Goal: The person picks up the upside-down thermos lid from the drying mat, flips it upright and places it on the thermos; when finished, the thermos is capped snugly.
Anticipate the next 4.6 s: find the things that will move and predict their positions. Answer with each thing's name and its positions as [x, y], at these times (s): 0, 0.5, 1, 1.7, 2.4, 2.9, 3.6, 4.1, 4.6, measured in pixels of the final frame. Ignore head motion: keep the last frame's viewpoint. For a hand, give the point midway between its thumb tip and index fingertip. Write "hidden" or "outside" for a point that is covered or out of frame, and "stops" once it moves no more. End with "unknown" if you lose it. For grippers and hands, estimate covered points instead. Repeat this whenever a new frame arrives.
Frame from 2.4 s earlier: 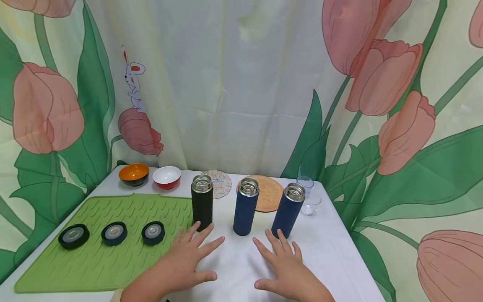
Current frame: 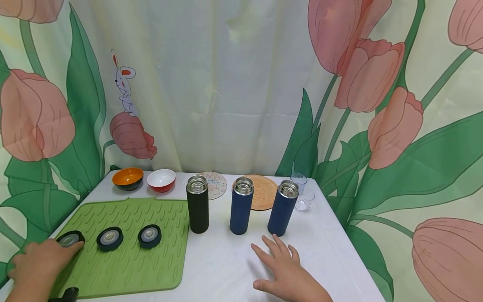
black thermos lid with silver top: [70, 242] [72, 237] [90, 229] [131, 232] [164, 238] [190, 243] [214, 250] [215, 251] [219, 246]
left hand: [67, 251] [69, 245] [88, 235] [130, 234] [166, 240] [193, 245] [216, 253] [218, 255] [215, 241]

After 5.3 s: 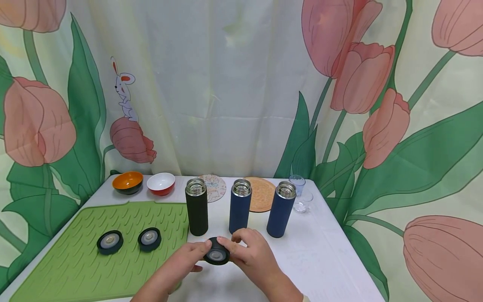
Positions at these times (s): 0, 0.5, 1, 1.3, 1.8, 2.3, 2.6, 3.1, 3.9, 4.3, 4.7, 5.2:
black thermos lid with silver top: [217, 251] [216, 250] [208, 234] [209, 238] [193, 230] [183, 203] [189, 182] [196, 183] stops
left hand: [217, 246] [218, 246] [211, 237] [212, 242] [200, 232] [186, 206] [191, 184] [197, 184] [196, 184] [196, 180] [197, 183] [198, 184]
right hand: [224, 249] [223, 248] [220, 238] [218, 238] [211, 214] [203, 199] [195, 201] [192, 204] stops

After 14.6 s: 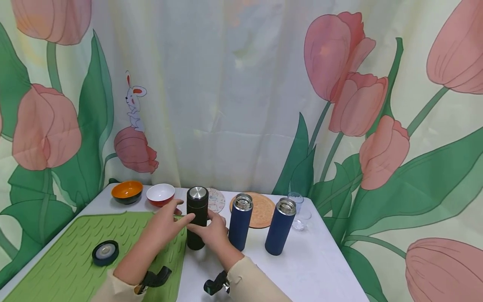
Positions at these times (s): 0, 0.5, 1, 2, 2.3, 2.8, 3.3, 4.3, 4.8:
navy blue thermos lid: [105, 253] [105, 253] [106, 251] [109, 249] [116, 243] [137, 246] [155, 251] [182, 244] [199, 247]
left hand: [190, 210] [157, 224] [123, 242] [110, 258] [116, 250] [137, 250] [154, 255] [184, 248] [201, 252]
right hand: [193, 219] [193, 219] [193, 219] [193, 220] [193, 220] [193, 220] [193, 220] [204, 236] [212, 245]

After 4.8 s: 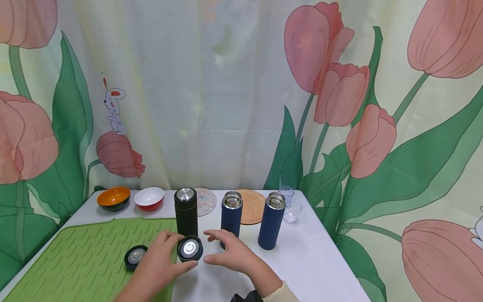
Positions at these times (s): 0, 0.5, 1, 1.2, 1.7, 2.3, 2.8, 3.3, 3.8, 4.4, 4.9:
navy blue thermos lid: [189, 249] [201, 253] [203, 253] [205, 247] [202, 251] [201, 246] [205, 246] [206, 248] [220, 218] [235, 193] [233, 196]
left hand: [193, 253] [205, 259] [206, 258] [199, 254] [202, 249] [203, 245] [208, 247] [212, 249] [225, 219] [237, 193] [238, 197]
right hand: [204, 246] [206, 256] [207, 254] [208, 248] [207, 249] [207, 249] [212, 242] [221, 232] [233, 216] stops

